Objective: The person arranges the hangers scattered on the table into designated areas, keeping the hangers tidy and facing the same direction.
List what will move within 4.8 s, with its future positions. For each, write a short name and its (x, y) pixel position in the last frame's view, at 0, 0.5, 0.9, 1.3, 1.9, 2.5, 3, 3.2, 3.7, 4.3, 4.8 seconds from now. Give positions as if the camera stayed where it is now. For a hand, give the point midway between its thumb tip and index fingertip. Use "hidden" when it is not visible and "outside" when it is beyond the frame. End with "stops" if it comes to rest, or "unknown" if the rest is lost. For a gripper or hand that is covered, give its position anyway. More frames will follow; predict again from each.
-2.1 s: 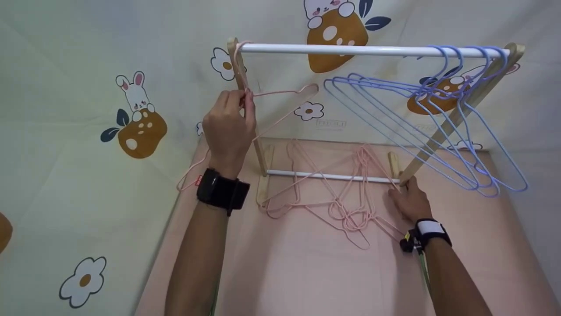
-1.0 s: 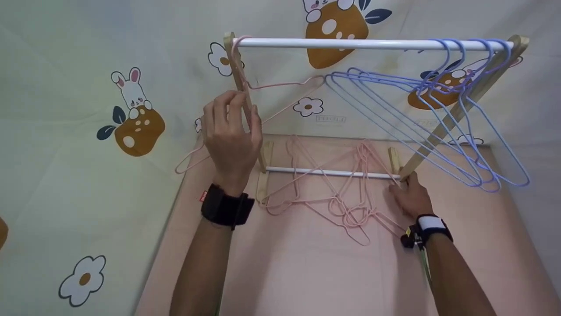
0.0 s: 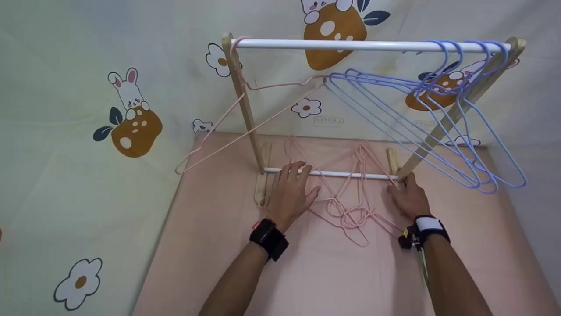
pink wire hanger: (320, 183) (320, 183) (320, 183) (320, 183) (314, 181) (302, 175) (296, 172) (294, 170) (293, 164) (279, 147) (268, 127)
left hand: (311, 179) (311, 189) (309, 193) (308, 192) (300, 189) (292, 185) (281, 183) (277, 186) (273, 180) (255, 160) (239, 142)

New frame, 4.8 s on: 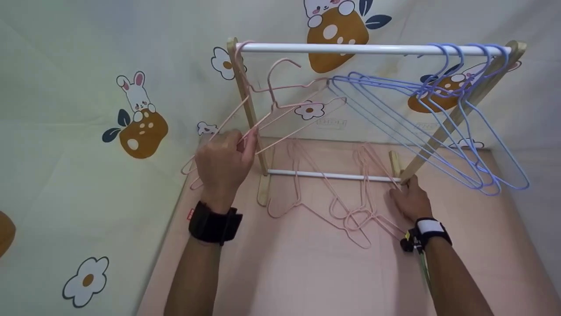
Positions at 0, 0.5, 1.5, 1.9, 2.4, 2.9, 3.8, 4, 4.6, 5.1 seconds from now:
pink wire hanger: (272, 129) (263, 113) (261, 115) (259, 116) (262, 114) stops
left hand: (244, 143) (238, 127) (236, 127) (233, 123) (232, 123) (240, 122) (280, 167) (284, 174) (293, 194) (294, 199)

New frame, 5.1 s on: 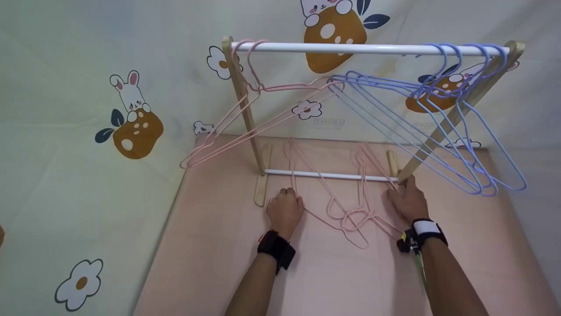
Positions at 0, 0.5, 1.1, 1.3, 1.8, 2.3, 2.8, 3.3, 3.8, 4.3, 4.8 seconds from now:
pink wire hanger: (316, 198) (316, 198) (311, 198) (308, 198) (302, 203) (297, 203) (296, 195) (291, 195) (290, 189) (284, 172) (283, 159)
left hand: (291, 200) (290, 200) (281, 193) (278, 188) (276, 183) (284, 184) (288, 189) (281, 188) (282, 184) (285, 163) (287, 143)

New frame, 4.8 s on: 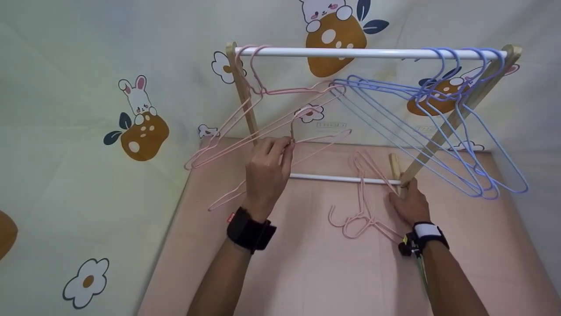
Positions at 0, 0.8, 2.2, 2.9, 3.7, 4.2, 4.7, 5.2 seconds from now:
pink wire hanger: (284, 159) (281, 127) (270, 121) (263, 124) (270, 125) stops
left hand: (288, 145) (287, 112) (266, 97) (256, 101) (268, 104) (267, 104) (308, 147) (358, 216)

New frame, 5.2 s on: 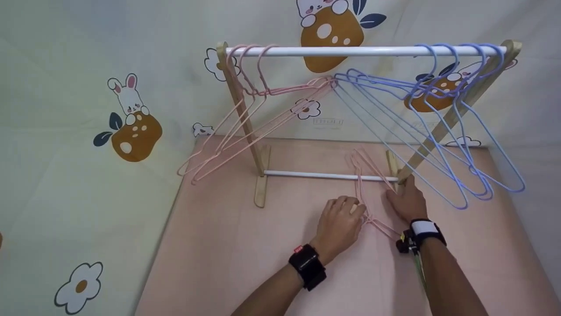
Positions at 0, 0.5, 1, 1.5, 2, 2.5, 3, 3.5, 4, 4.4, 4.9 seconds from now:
pink wire hanger: (377, 205) (377, 206) (371, 207) (353, 204) (336, 204) (323, 204) (321, 203) (317, 205) (305, 196) (289, 185) (284, 173)
pink wire hanger: (387, 210) (387, 210) (386, 210) (372, 206) (354, 204) stops
left hand: (358, 212) (370, 226) (358, 225) (337, 213) (314, 204) (297, 200) (301, 216) (297, 213) (288, 192) (283, 183) (280, 166)

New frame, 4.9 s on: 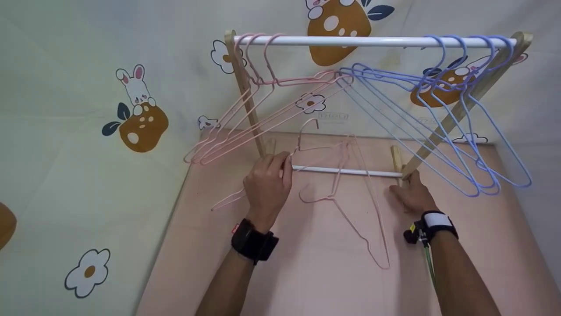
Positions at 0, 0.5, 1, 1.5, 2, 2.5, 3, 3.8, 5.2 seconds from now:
pink wire hanger: (288, 166) (284, 137) (286, 116) (287, 112) (283, 112) (282, 112) (277, 106) (289, 113) (292, 125)
left hand: (284, 159) (278, 130) (282, 102) (291, 100) (290, 97) (281, 95) (275, 87) (286, 106) (308, 136)

